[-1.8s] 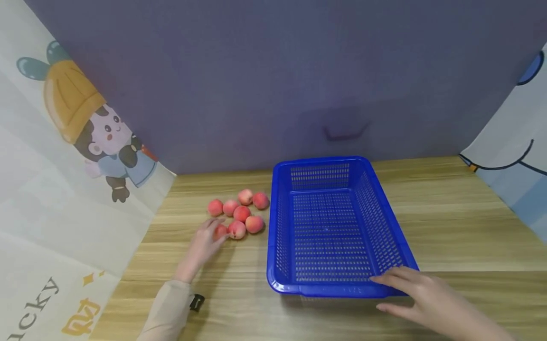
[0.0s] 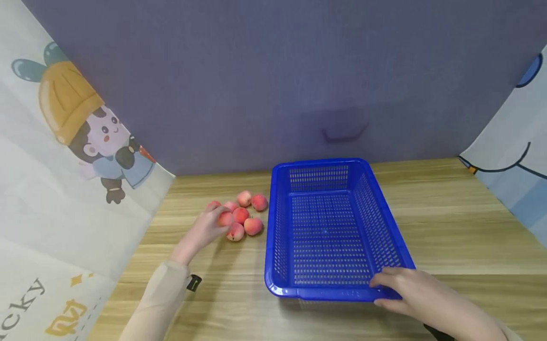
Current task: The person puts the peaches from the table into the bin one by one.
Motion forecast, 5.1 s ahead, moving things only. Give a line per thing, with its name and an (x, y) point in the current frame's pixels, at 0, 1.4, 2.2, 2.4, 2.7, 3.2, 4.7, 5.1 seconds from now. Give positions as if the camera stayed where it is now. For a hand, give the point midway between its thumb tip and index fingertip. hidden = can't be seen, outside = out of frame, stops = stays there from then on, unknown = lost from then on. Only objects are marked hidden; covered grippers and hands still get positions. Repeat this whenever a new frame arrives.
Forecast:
pink-red peach: (225, 219) (308, 175) (343, 181) (346, 185) (349, 189) stops
left hand: (232, 216) (317, 179) (354, 182) (357, 187) (359, 191) (359, 194) (357, 196) (358, 191)
right hand: (375, 301) (377, 302) (375, 318) (375, 320) (375, 321) (375, 319) (376, 307) (377, 306)

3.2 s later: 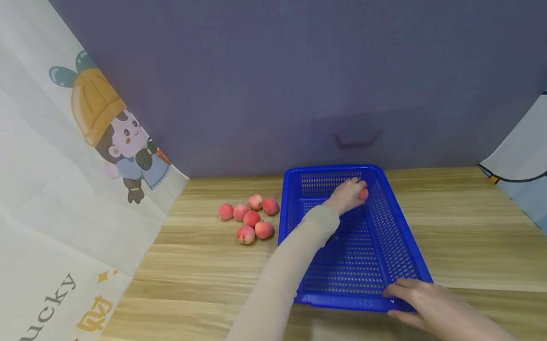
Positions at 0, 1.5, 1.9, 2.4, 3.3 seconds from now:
left hand: (370, 194) (368, 197) (369, 192) (373, 180) unknown
right hand: (391, 313) (392, 301) (392, 300) (398, 291) unknown

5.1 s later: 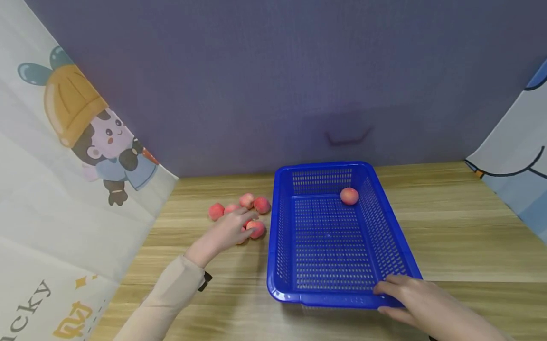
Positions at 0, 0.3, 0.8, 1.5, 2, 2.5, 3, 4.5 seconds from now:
pink peach with dark stem: (240, 236) (240, 236) (240, 236) (238, 235) (238, 234) (242, 224) (246, 214) (305, 192)
left hand: (257, 226) (248, 230) (246, 230) (245, 239) (243, 236) (241, 226) (253, 216) (314, 198)

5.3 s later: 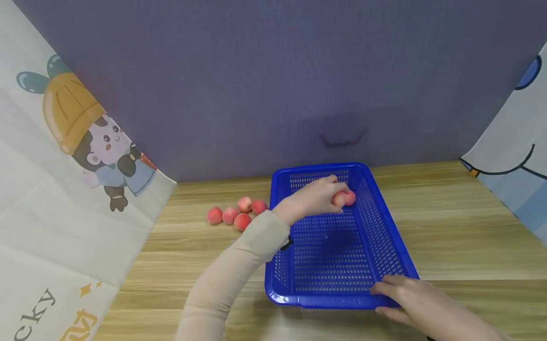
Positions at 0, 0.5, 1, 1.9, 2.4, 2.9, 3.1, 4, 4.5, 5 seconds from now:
pink peach with dark stem: (338, 200) (349, 200) (354, 202) (355, 213) (354, 214) stops
left hand: (350, 204) (359, 205) (364, 207) (364, 218) (365, 218) (365, 221) (365, 222) (366, 221) (368, 210) (367, 209)

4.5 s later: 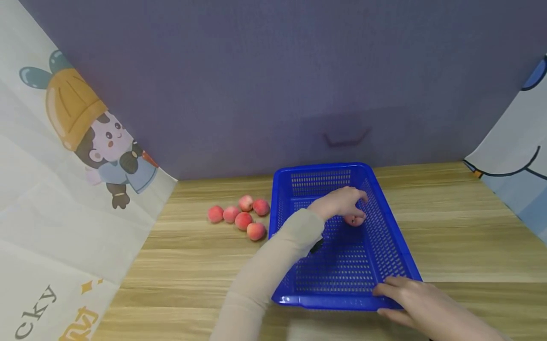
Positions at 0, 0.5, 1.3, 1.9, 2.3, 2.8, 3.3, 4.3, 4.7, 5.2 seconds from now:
left hand: (371, 210) (370, 209) (352, 212) (324, 211) (306, 210) (278, 214) (265, 222) (265, 227) stops

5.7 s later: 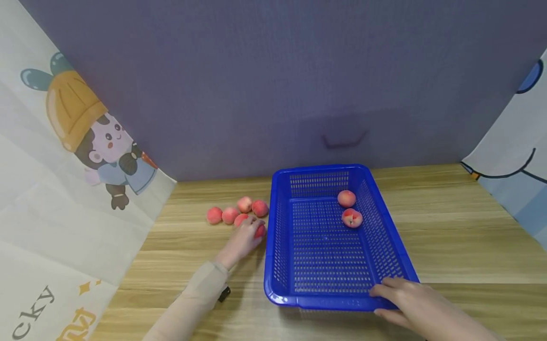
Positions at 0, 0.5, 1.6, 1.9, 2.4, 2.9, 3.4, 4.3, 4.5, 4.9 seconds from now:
red-orange peach: (257, 230) (257, 228) (254, 207) (260, 205) (276, 199) (302, 199) (323, 203) (353, 218) (356, 221) (359, 226)
left hand: (265, 231) (265, 229) (262, 207) (269, 204) (284, 200) (310, 201) (334, 206) (363, 221) (366, 225) (369, 230)

